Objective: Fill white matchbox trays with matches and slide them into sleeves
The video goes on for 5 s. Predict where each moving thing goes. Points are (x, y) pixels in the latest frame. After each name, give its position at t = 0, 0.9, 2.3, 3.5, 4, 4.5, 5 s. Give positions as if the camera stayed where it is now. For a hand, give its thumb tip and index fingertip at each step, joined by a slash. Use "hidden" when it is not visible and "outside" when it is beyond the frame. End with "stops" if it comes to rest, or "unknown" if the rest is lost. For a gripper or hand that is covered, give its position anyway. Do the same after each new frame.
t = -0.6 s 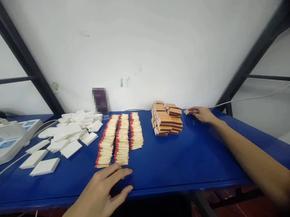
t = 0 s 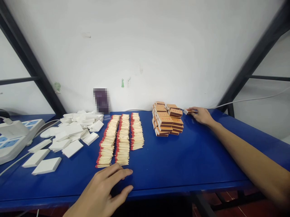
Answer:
orange-brown matchbox: (190, 112) (188, 112) (182, 115) stops
white matchbox tray: (91, 139) (91, 139) (134, 179) (136, 176) stops
left hand: (130, 184)/(133, 173) (121, 179)/(126, 173) (126, 187)/(132, 194) (120, 201)/(133, 214) (118, 203)/outside (110, 202)/(127, 187) (103, 191)/(121, 177)
right hand: (192, 113)/(187, 110) (191, 111)/(190, 106) (139, 151)/(139, 155) (140, 153)/(140, 154) (140, 154)/(140, 158) (140, 155)/(140, 159) (140, 156)/(138, 157)

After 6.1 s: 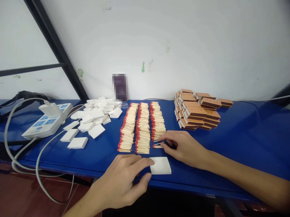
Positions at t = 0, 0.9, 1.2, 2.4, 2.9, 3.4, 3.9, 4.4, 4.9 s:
right hand: (163, 143)/(158, 145) (161, 147)/(162, 150) (170, 147)/(161, 148) (168, 147)/(161, 147) (169, 148)/(160, 146) (164, 148)/(160, 146) (158, 147)/(161, 148) (159, 147)/(161, 151) (161, 146)/(161, 149)

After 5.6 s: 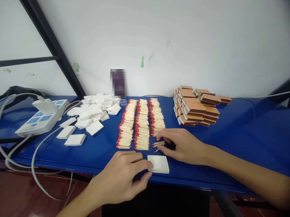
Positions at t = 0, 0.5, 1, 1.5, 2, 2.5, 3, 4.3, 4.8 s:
right hand: (159, 146)/(159, 144) (158, 146)/(161, 146) (162, 143)/(165, 148) (162, 149)/(163, 150) (159, 149)/(162, 152) (161, 147)/(164, 152) (161, 145)/(164, 150) (162, 138)/(160, 140) (163, 142)/(165, 147)

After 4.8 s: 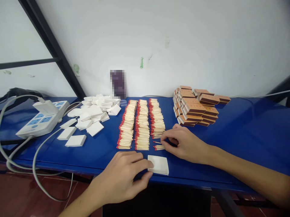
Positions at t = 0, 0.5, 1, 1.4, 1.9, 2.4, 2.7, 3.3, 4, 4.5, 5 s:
left hand: (149, 171)/(153, 170) (148, 171)/(153, 171) (148, 171)/(152, 170) (148, 171)/(153, 170) (149, 170)/(154, 169) (148, 171)/(153, 170) (149, 171)/(153, 170) (149, 171)/(154, 170) (149, 172)/(153, 171) (147, 172)/(155, 160) (149, 172)/(152, 153)
right hand: (163, 142)/(165, 147) (162, 145)/(159, 150) (162, 138)/(161, 143) (161, 137)/(160, 142) (164, 141)/(164, 147) (163, 136)/(160, 142) (163, 137)/(160, 141) (162, 139)/(163, 146) (162, 138)/(168, 146) (163, 142)/(163, 145) (161, 149)/(158, 144)

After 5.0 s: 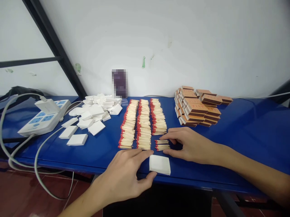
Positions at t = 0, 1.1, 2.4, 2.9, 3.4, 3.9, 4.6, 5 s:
bunch of red-tipped matches: (162, 145) (163, 143) (156, 164) (157, 166) (157, 165) (158, 164) (159, 164) (157, 163)
left hand: (151, 172)/(154, 152) (151, 168)/(154, 153) (154, 171)/(152, 161) (154, 174)/(152, 161) (152, 171)/(155, 152) (151, 170)/(158, 162) (152, 170)/(162, 161) (153, 172)/(159, 156)
right hand: (163, 149)/(160, 144) (163, 143)/(168, 149) (159, 162)/(163, 169) (159, 165)/(168, 171) (164, 164)/(166, 170) (170, 148)/(168, 147) (171, 145)/(175, 148) (171, 154)/(175, 157)

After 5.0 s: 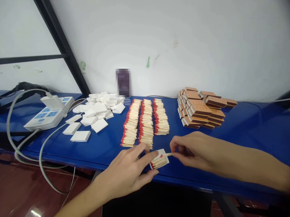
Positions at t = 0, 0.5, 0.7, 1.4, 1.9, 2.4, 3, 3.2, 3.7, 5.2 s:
white matchbox tray: (159, 159) (160, 160) (160, 161) (161, 162) stops
bunch of red-tipped matches: (159, 162) (160, 163) (160, 164) (161, 166) stops
small bunch of red-tipped matches: hidden hidden hidden (161, 137) (163, 141) (165, 144) (164, 141) (163, 141) (163, 141) (164, 146)
left hand: (155, 170)/(161, 155) (154, 171)/(162, 159) (154, 171)/(162, 161) (155, 170)/(160, 163) (155, 172)/(162, 165) stops
right hand: (174, 154)/(177, 157) (169, 157)/(174, 163) (172, 140)/(173, 146) (165, 137)/(163, 141) (167, 142)/(169, 146) (168, 136)/(168, 139) (169, 140)/(170, 144) (169, 138)/(167, 140) (168, 137)/(168, 141) (166, 137)/(167, 140)

